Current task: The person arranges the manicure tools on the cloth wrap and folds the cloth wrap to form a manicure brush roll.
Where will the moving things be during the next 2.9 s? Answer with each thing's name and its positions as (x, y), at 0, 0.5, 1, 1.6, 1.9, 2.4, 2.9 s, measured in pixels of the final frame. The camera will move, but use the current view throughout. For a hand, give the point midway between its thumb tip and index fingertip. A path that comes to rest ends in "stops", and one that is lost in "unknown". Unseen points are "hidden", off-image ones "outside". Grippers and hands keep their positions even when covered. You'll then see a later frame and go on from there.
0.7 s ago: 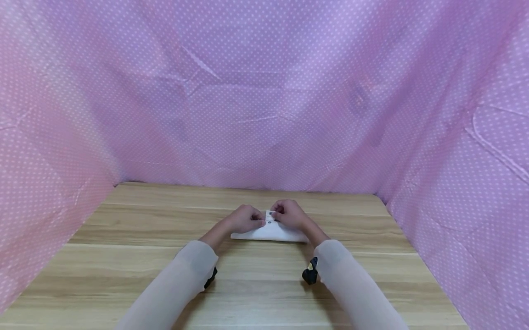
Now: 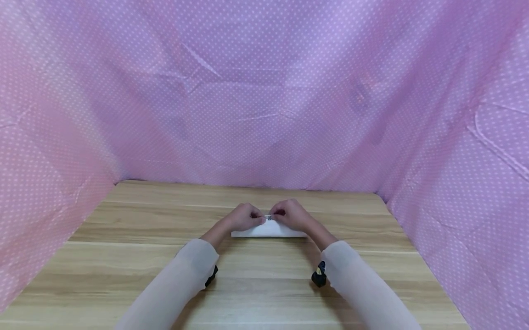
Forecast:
right hand: (269, 218) (270, 222) (267, 221) (265, 226) stops

